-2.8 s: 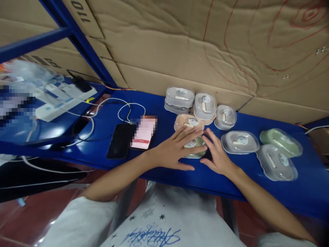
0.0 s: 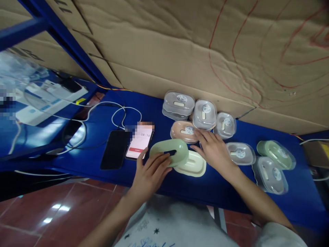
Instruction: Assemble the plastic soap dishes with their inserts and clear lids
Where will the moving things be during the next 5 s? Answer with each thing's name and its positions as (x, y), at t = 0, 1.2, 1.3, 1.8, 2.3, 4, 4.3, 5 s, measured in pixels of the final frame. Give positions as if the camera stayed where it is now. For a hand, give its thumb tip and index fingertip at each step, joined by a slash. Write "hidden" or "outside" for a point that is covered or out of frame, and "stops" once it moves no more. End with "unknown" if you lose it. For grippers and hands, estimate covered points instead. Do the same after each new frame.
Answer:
green soap dish insert: (169, 152) (183, 165) stops
pink soap dish insert: (184, 132) (186, 133) (187, 133) (191, 135) (185, 139) stops
grey soap dish insert: (179, 103) (179, 103) (179, 103) (179, 103) (180, 104) (166, 100) (165, 102) (167, 100)
grey soap dish insert: (205, 114) (205, 121) (207, 121) (205, 113) (219, 110) (209, 111) stops
clear lid with sticker: (180, 99) (180, 99) (180, 99) (180, 99) (180, 100) (169, 96) (166, 94) (166, 94)
left hand: (170, 166)/(173, 161) (179, 140)/(187, 139) (180, 139)/(189, 137) (187, 146)/(193, 143) (178, 107)/(182, 100) (164, 99)/(166, 96) (163, 100)/(164, 97) (164, 99)/(167, 96)
right hand: (195, 144)/(194, 132) (221, 120)/(217, 115) (215, 124)/(213, 116) (208, 124)/(205, 116) (235, 110)/(231, 111) (179, 119)/(175, 106) (190, 107)/(185, 104) (175, 118)/(175, 118)

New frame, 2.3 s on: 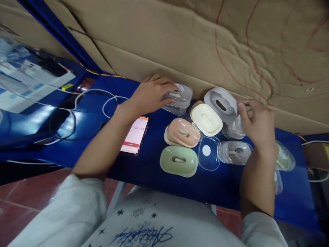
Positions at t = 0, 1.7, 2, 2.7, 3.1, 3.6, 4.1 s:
grey soap dish insert: (177, 95) (161, 90) (160, 92) (162, 90) (151, 92) (150, 94) (158, 94)
grey soap dish insert: (176, 108) (169, 106) (167, 108) (169, 104) (172, 112) stops
grey soap dish insert: (221, 104) (209, 105) (209, 105) (209, 105) (217, 105) (229, 106) (226, 114)
cream soap dish base: (207, 119) (207, 119) (207, 119) (207, 119) (204, 124) (209, 126) (208, 141)
cream soap dish base: hidden (159, 102) (159, 99) hidden hidden (146, 106) hidden
clear lid with sticker: (178, 90) (163, 85) (159, 82) stops
left hand: (175, 99)/(179, 90) (159, 88)/(162, 85) (158, 89)/(159, 87) (159, 88)/(163, 85) (159, 92)/(168, 88) (183, 130)/(190, 131) (159, 108)/(168, 96)
right hand: (239, 105)/(235, 106) (176, 112)/(172, 97) (188, 99)/(183, 95) (171, 111)/(172, 110) (203, 108)/(199, 102) (218, 117)/(207, 111) (200, 121)/(202, 107)

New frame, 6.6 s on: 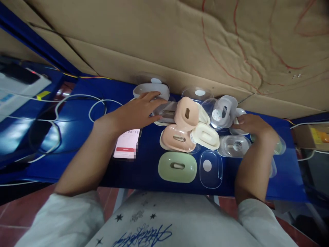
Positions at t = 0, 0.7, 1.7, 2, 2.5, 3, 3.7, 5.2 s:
green soap dish insert: (177, 167) (177, 167) (180, 167) (182, 167) (181, 167) (182, 167) (189, 176) (189, 105)
grey soap dish insert: (224, 112) (217, 120) stops
grey soap dish insert: (234, 146) (234, 146) (236, 151) (236, 147) (235, 147) (221, 140) (251, 155) (251, 155)
clear lid with sticker: (211, 169) (211, 169) (211, 169) (211, 169) (211, 169) (211, 169) (213, 176) hidden
left hand: (161, 114)/(167, 102) (162, 115)/(166, 102) (181, 182)/(184, 171) (183, 179)/(186, 171) (183, 180)/(185, 173) (185, 183)/(187, 175) (184, 194)/(187, 179) (217, 202)/(224, 171)

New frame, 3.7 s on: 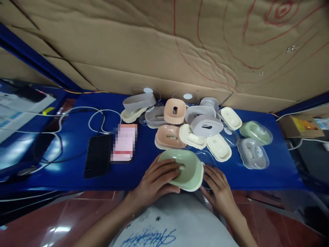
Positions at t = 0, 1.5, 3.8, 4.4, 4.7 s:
green soap dish insert: (180, 167) (174, 106) stops
green soap dish insert: (257, 132) (257, 132) (256, 132) (195, 130) (153, 103)
grey soap dish insert: (253, 153) hidden (204, 98) stops
cream soap dish base: hidden hidden hidden (195, 134) (158, 119)
clear lid with sticker: (260, 131) (260, 131) (259, 130) (198, 127) (193, 89)
left hand: (177, 186)/(179, 171) (208, 189)/(209, 158) (162, 107)/(147, 89) (199, 155)/(184, 111) (162, 122)/(135, 93)

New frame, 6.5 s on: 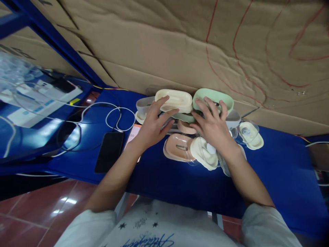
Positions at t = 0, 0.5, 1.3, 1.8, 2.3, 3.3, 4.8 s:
green soap dish insert: (182, 117) (183, 122) (180, 118) (208, 95) (184, 107) stops
cream soap dish base: (174, 100) (175, 103) (177, 101) (171, 107) (167, 109) stops
left hand: (174, 123)/(179, 112) (181, 131)/(182, 119) (182, 132)/(180, 119) (183, 133)/(178, 111) (176, 121)/(171, 104) (176, 123)/(177, 120) (177, 128)/(180, 128)
right hand: (193, 122)/(189, 117) (193, 129)/(188, 129) (187, 130)/(182, 122) (211, 115)/(206, 106) (252, 127)/(249, 119) (253, 136)/(249, 130) unknown

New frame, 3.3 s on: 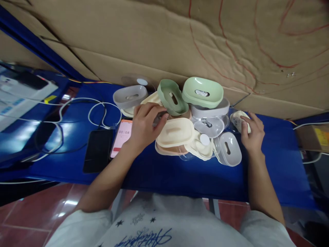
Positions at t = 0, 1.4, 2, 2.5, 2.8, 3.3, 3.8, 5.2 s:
pink soap dish insert: (172, 149) (172, 149) (172, 149) (172, 149) (172, 152) (169, 158) (168, 171) (166, 191)
cream soap dish base: (200, 145) (200, 145) (200, 145) (200, 145) (200, 145) (200, 145) (200, 145) (201, 161)
left hand: (165, 115)/(166, 112) (167, 120)/(170, 121) (167, 122)/(173, 121) (152, 163)/(161, 154) (165, 165)/(168, 154) (164, 179)/(166, 172) (162, 182)/(164, 175) (159, 198)/(159, 197)

